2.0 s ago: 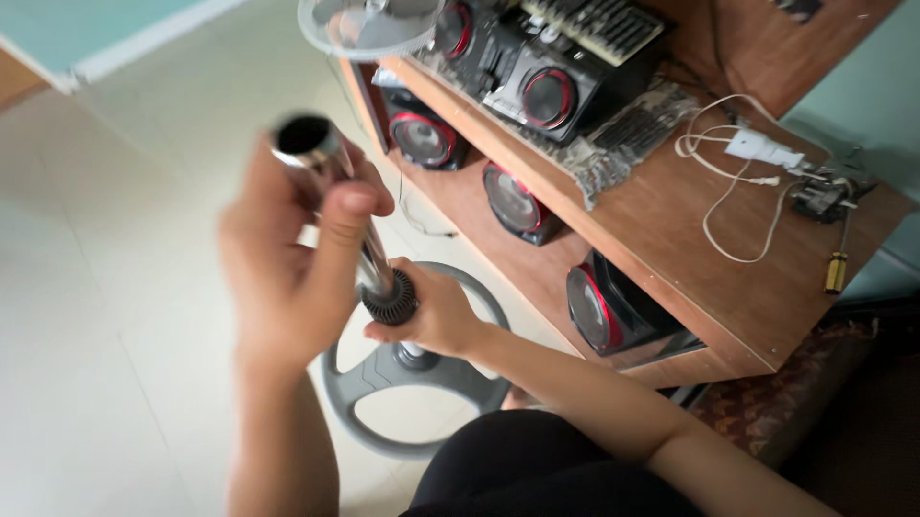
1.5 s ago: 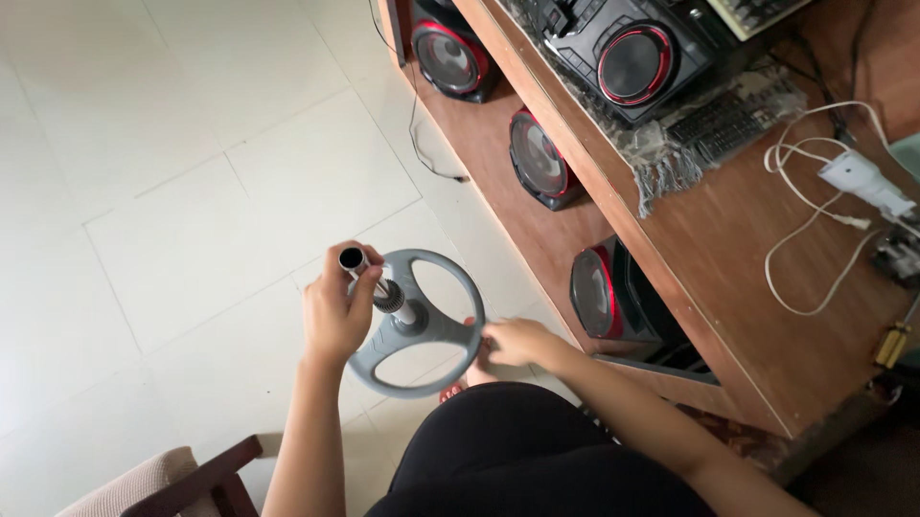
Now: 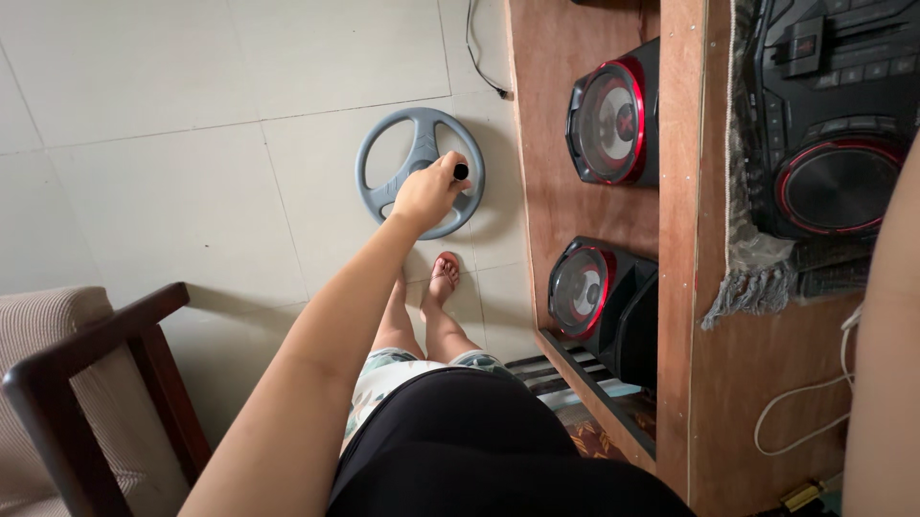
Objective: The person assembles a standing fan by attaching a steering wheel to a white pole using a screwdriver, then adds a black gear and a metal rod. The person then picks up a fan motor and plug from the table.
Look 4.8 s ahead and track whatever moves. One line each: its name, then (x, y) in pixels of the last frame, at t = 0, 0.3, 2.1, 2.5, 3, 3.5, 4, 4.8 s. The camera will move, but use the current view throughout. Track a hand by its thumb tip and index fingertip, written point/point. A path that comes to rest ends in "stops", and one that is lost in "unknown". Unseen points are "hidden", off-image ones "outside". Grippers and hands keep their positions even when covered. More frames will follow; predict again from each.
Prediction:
grey wheel-shaped fan base with metal pole: (421, 172) (425, 178) (471, 200) stops
white power cord with plug: (812, 409) (812, 409) (812, 409) (812, 409) (812, 409) (812, 409) (812, 409) outside
left hand: (466, 182)/(459, 167) (464, 192)/(457, 177) (479, 230)/(450, 192) (498, 247)/(477, 205) (639, 254)/(663, 201) (625, 282)/(639, 232) (594, 295)/(595, 253) (603, 290)/(611, 254)

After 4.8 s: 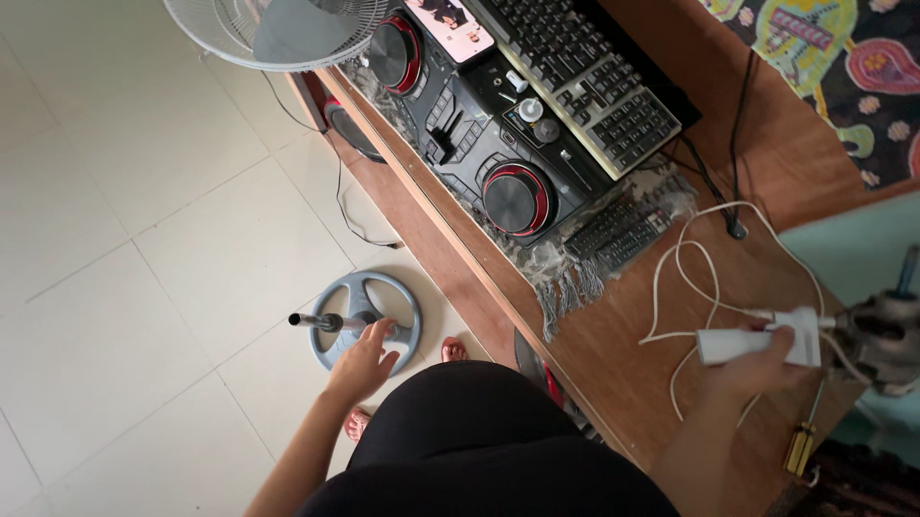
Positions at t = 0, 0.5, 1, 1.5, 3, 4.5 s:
metal fan motor with white plastic neck: (862, 342) (852, 317) (568, 217) (286, 280) (227, 297) hidden
white power cord with plug: (697, 294) (678, 311) (682, 401) (574, 461) (615, 392) (687, 350)
left hand: (396, 354)/(392, 322) (370, 349)/(368, 312) (254, 316)/(229, 267) (218, 367)/(75, 224) (221, 312)/(196, 236) outside
right hand: (784, 333)/(806, 322) (696, 340)/(744, 335) (490, 302)/(518, 278) (361, 342)/(364, 300) (334, 368)/(325, 317) (697, 325)/(737, 304)

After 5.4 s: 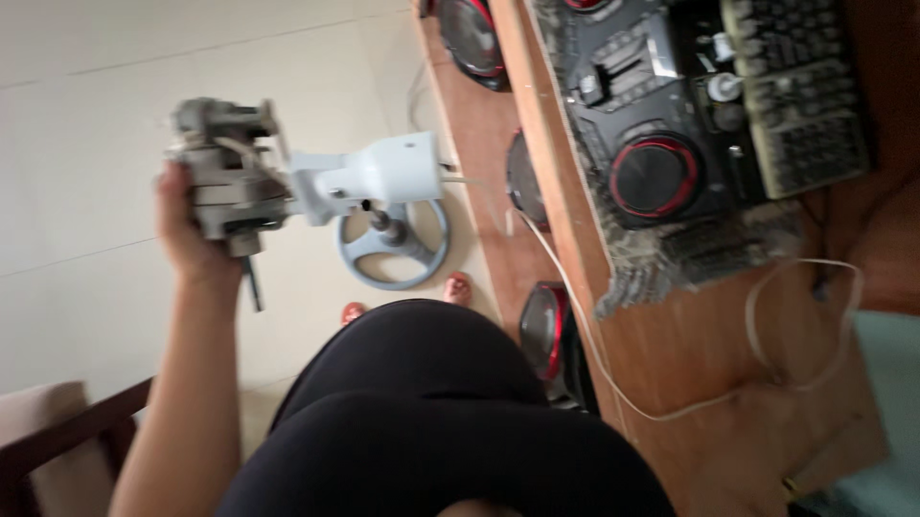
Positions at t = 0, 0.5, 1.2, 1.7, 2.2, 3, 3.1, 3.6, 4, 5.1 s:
metal fan motor with white plastic neck: (252, 180) (192, 183) (132, 140) (113, 181) (116, 204) (166, 198) (176, 205) (188, 212) (165, 189) (217, 156)
white power cord with plug: (747, 366) (714, 398) (770, 441) (487, 269) (426, 256) (460, 256) (453, 254) (458, 257) (468, 261) (448, 226)
left hand: (167, 164)/(207, 147) (107, 193)/(161, 166) (62, 125)/(129, 97) (7, 173)/(106, 144) (63, 200)/(137, 175) (100, 196)/(151, 169) (110, 198)/(158, 173) (137, 209)/(165, 184) (142, 184)/(129, 156) (237, 171)/(183, 114)
right hand: (728, 349)/(755, 352) (731, 407)/(747, 413) (822, 491)/(829, 471) (547, 293)/(548, 283) (468, 285)/(468, 264) (458, 325)/(461, 310) (461, 326)/(465, 311) (457, 319)/(468, 305) (471, 329)/(474, 315) (434, 281)/(435, 259)

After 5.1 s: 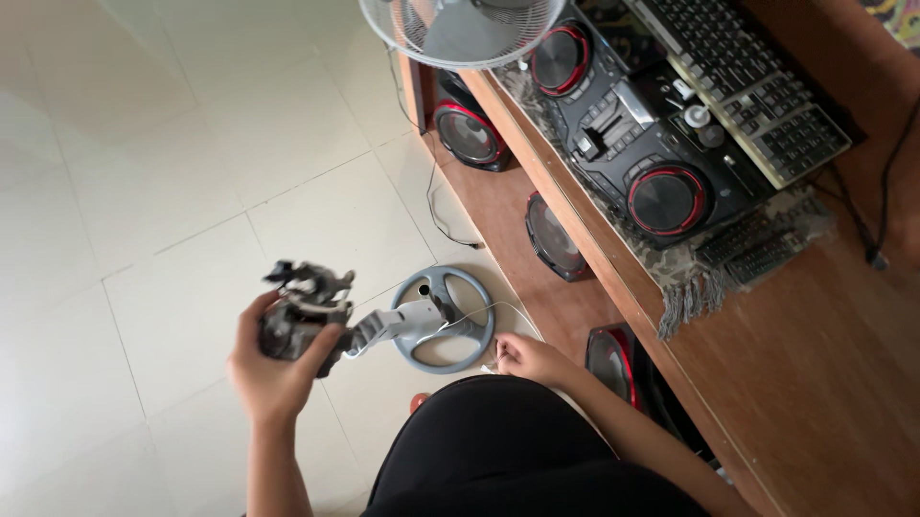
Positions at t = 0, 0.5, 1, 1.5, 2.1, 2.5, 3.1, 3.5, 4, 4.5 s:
metal fan motor with white plastic neck: (313, 322) (376, 328) (415, 352) (431, 354) (431, 354) (431, 352) (394, 327) (300, 355) (296, 355) (313, 338)
white power cord with plug: (496, 309) (491, 326) (506, 321) (522, 323) (526, 327) (525, 329) (506, 319) (496, 314) (498, 298) (494, 289)
left hand: (334, 329)/(278, 297) (388, 357)/(351, 300) (427, 389)/(407, 320) (445, 395)/(439, 329) (450, 394)/(449, 327) (450, 395)/(441, 316) (410, 364)/(369, 297) (333, 382)/(253, 342) (328, 378)/(253, 348) (345, 358)/(277, 332)
right hand: (502, 365)/(494, 343) (428, 382)/(414, 334) (431, 401)/(411, 363) (430, 378)/(428, 350) (432, 373)/(430, 345) (431, 371)/(430, 346) (427, 365)/(421, 318) (418, 367)/(408, 336) (407, 353)/(401, 310) (433, 346)/(429, 332)

